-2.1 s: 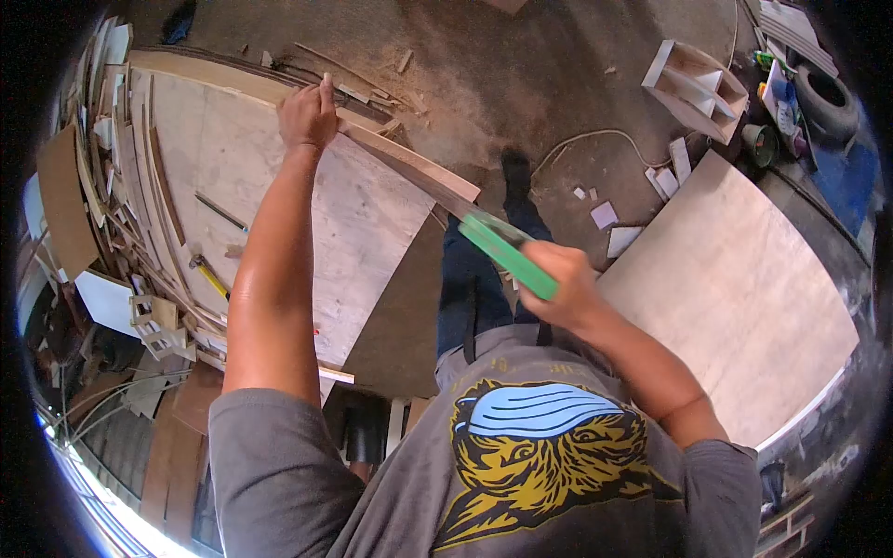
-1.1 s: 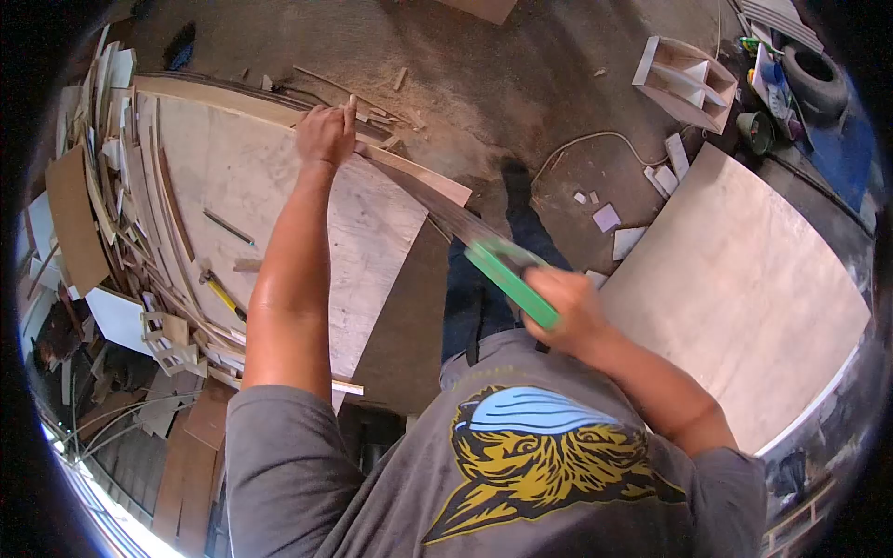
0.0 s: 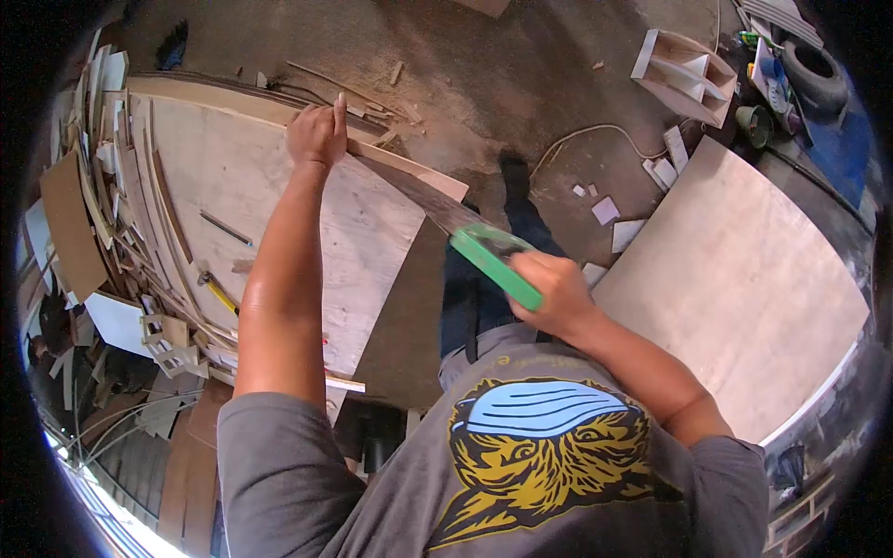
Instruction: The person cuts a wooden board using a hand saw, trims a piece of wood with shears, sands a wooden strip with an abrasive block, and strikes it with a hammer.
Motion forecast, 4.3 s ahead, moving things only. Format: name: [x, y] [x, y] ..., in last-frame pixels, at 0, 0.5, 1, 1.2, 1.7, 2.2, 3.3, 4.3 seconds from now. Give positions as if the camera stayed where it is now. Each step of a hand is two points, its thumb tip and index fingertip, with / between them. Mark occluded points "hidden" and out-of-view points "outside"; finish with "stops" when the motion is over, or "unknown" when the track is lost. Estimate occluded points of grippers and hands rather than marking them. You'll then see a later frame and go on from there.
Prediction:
hand saw with green handle: [453, 223] [478, 239] [461, 222] [465, 224] [446, 211] [455, 217] [412, 194] [454, 216]
right hand: [510, 291]/[519, 277] [544, 310]/[552, 298] [520, 286]/[530, 275] [525, 293]/[536, 281] [496, 264]/[505, 254] [522, 280]/[525, 273] [464, 246]/[475, 235] [520, 283]/[529, 275]

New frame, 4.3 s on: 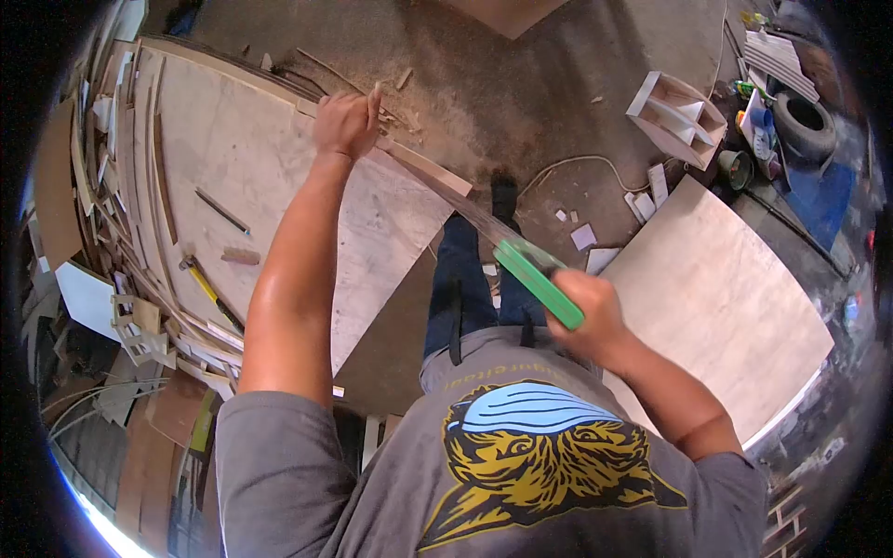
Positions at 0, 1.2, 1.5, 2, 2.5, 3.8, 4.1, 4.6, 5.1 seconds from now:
hand saw with green handle: [488, 233] [487, 240] [504, 253] [508, 251] [494, 269] [495, 259] [495, 285] [494, 293] [488, 278]
narrow wooden board piece: [388, 145] [362, 133] [359, 130] [358, 126] [356, 132] [363, 126] [371, 141] stops
left hand: [378, 93]/[365, 114] [350, 78]/[333, 83] [344, 81]/[335, 82] [346, 77]/[333, 91] [353, 88]/[339, 110] [376, 93]/[352, 115] [386, 111]/[366, 130] [388, 113]/[368, 130] [378, 102]/[360, 118]
right hand: [544, 300]/[554, 293] [540, 305]/[552, 304] [557, 311]/[564, 315] [567, 327]/[577, 323] [551, 350]/[561, 351] [556, 349]/[571, 344] [549, 379]/[561, 373] [551, 368]/[566, 368] [545, 366]/[557, 359]

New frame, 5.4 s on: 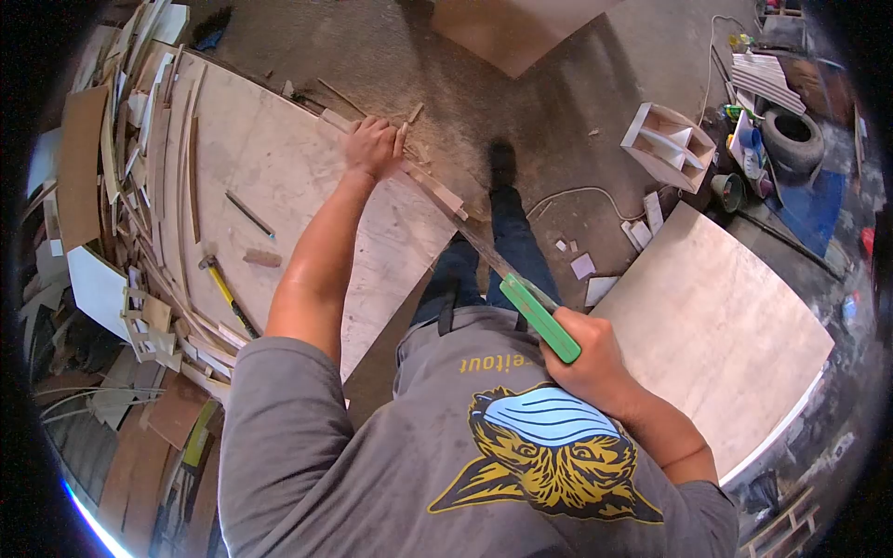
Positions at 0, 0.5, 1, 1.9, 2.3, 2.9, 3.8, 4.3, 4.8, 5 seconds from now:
hand saw with green handle: [494, 261] [462, 233] [505, 260] [450, 213] [454, 219] [476, 215] [492, 229] [503, 233] [466, 206] [509, 238]
left hand: [405, 127]/[394, 139] [404, 124]/[399, 117] [402, 127]/[398, 127] [406, 131]/[407, 125] [399, 124]/[406, 124] [384, 108]/[377, 124] stops
right hand: [545, 342]/[557, 335] [499, 286]/[508, 280] [553, 329]/[562, 323] [488, 265]/[498, 256] [490, 265]/[499, 259] [515, 280]/[525, 269] [550, 297]/[558, 287] [556, 301]/[568, 291] [509, 262]/[519, 254] [564, 303]/[575, 296]

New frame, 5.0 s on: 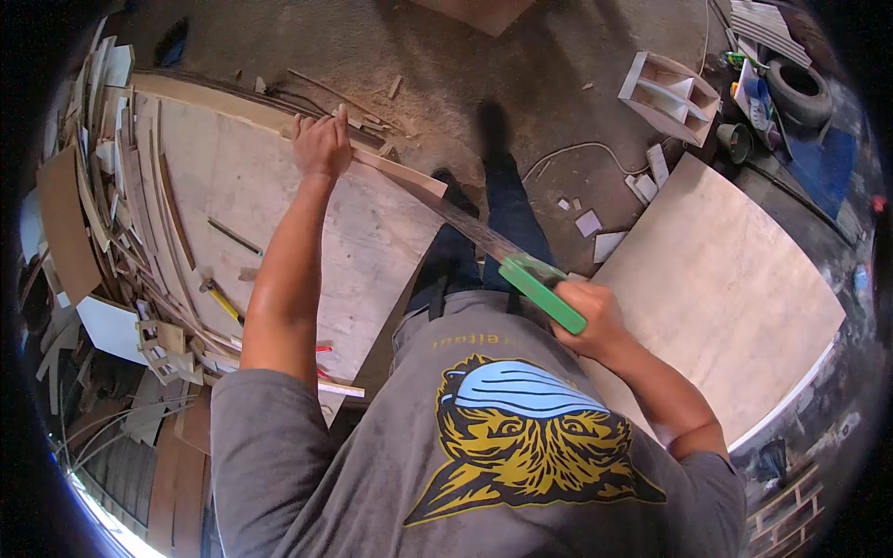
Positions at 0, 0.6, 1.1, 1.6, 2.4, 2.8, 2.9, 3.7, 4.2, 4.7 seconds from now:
hand saw with green handle: [488, 246] [481, 237] [451, 219] [469, 220] [496, 244] [466, 232] [486, 242] [431, 216] [453, 231] [415, 205]
narrow wooden board piece: [361, 153] [362, 154] [362, 156] [361, 154] [363, 155] [360, 160] [361, 159] [334, 144] [339, 146] [332, 146]
left hand: [344, 111]/[339, 126] [344, 113]/[339, 130] [344, 112]/[336, 128] [345, 111]/[339, 128] [346, 114]/[339, 129] [347, 117]/[340, 131] [348, 118]/[340, 133] [337, 111]/[327, 131] [338, 113]/[330, 130] [325, 116]/[318, 122]
right hand: [551, 311]/[562, 305] [541, 303]/[551, 294] [503, 276]/[513, 267] [519, 271]/[531, 265] [559, 311]/[567, 301] [529, 293]/[538, 283] [547, 307]/[556, 298] [485, 270]/[495, 263] [507, 300]/[512, 285] [465, 258]/[474, 248]

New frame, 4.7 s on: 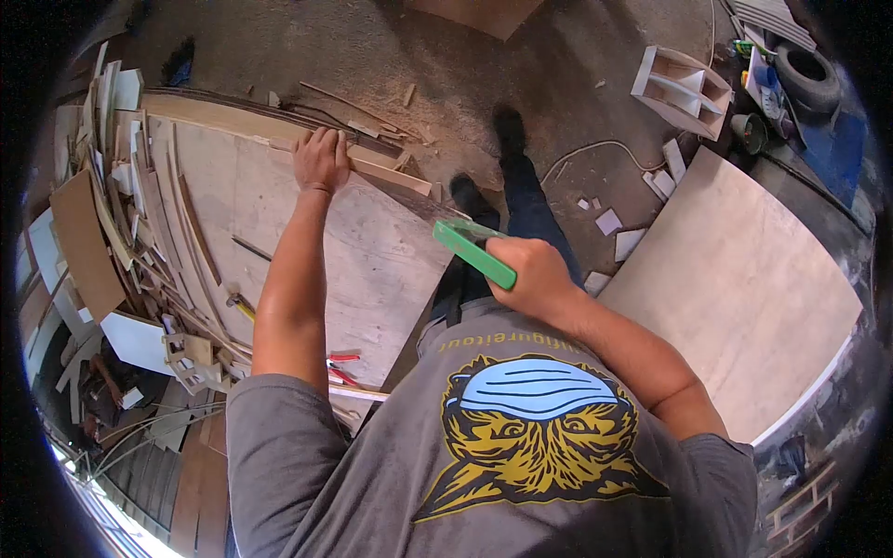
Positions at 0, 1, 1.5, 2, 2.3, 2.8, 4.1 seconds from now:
hand saw with green handle: [438, 223] [469, 245] [471, 241] [460, 231] [445, 225] [462, 240] [416, 221]
left hand: [343, 134]/[336, 140] [345, 134]/[339, 140] [356, 138]/[351, 126] [358, 141]/[357, 132] [360, 145]/[359, 139] [356, 143]/[356, 133] [354, 139]/[349, 144]
right hand: [488, 273]/[496, 263] [527, 305]/[536, 298] [526, 299]/[534, 288] [516, 286]/[525, 274] [496, 270]/[506, 263] [516, 298]/[522, 287] [454, 263]/[460, 251]

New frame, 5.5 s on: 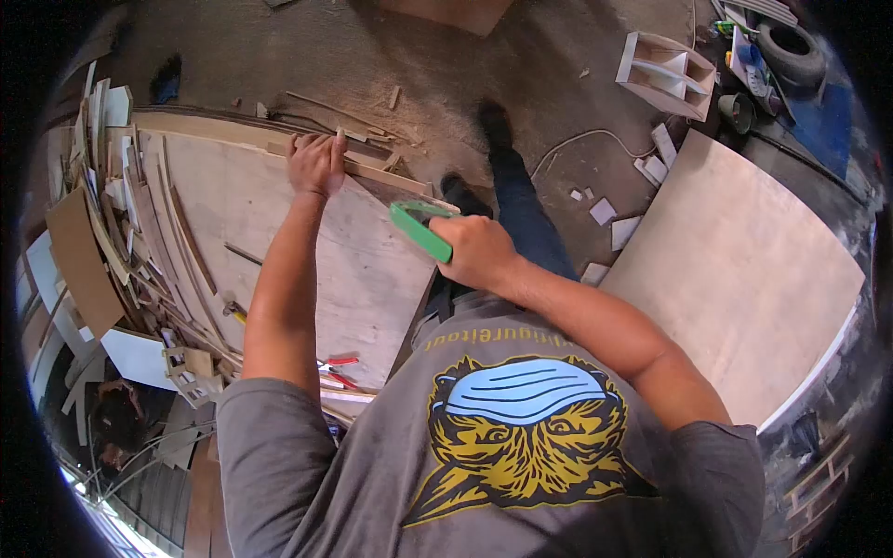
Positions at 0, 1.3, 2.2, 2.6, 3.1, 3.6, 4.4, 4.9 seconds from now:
hand saw with green handle: [398, 209] [405, 211] [451, 243] [405, 204] [505, 258] [561, 280] [397, 282] [297, 270]
narrow wooden board piece: [349, 166] [348, 166] [347, 166] [344, 163] [345, 164] [339, 196] [320, 253] [332, 283]
left hand: [339, 136]/[338, 149] [339, 138]/[335, 148] [337, 138]/[333, 150] [336, 138]/[331, 145] [341, 138]/[334, 149] [337, 179]/[326, 169] [361, 264]/[337, 251] [374, 271]/[356, 266]
right hand: [441, 248]/[446, 240] [448, 256]/[452, 242] [509, 307]/[515, 293] [440, 236]/[445, 227] [571, 314]/[581, 304] [605, 331]/[615, 331] [478, 316]/[496, 309] [356, 273]/[371, 255]

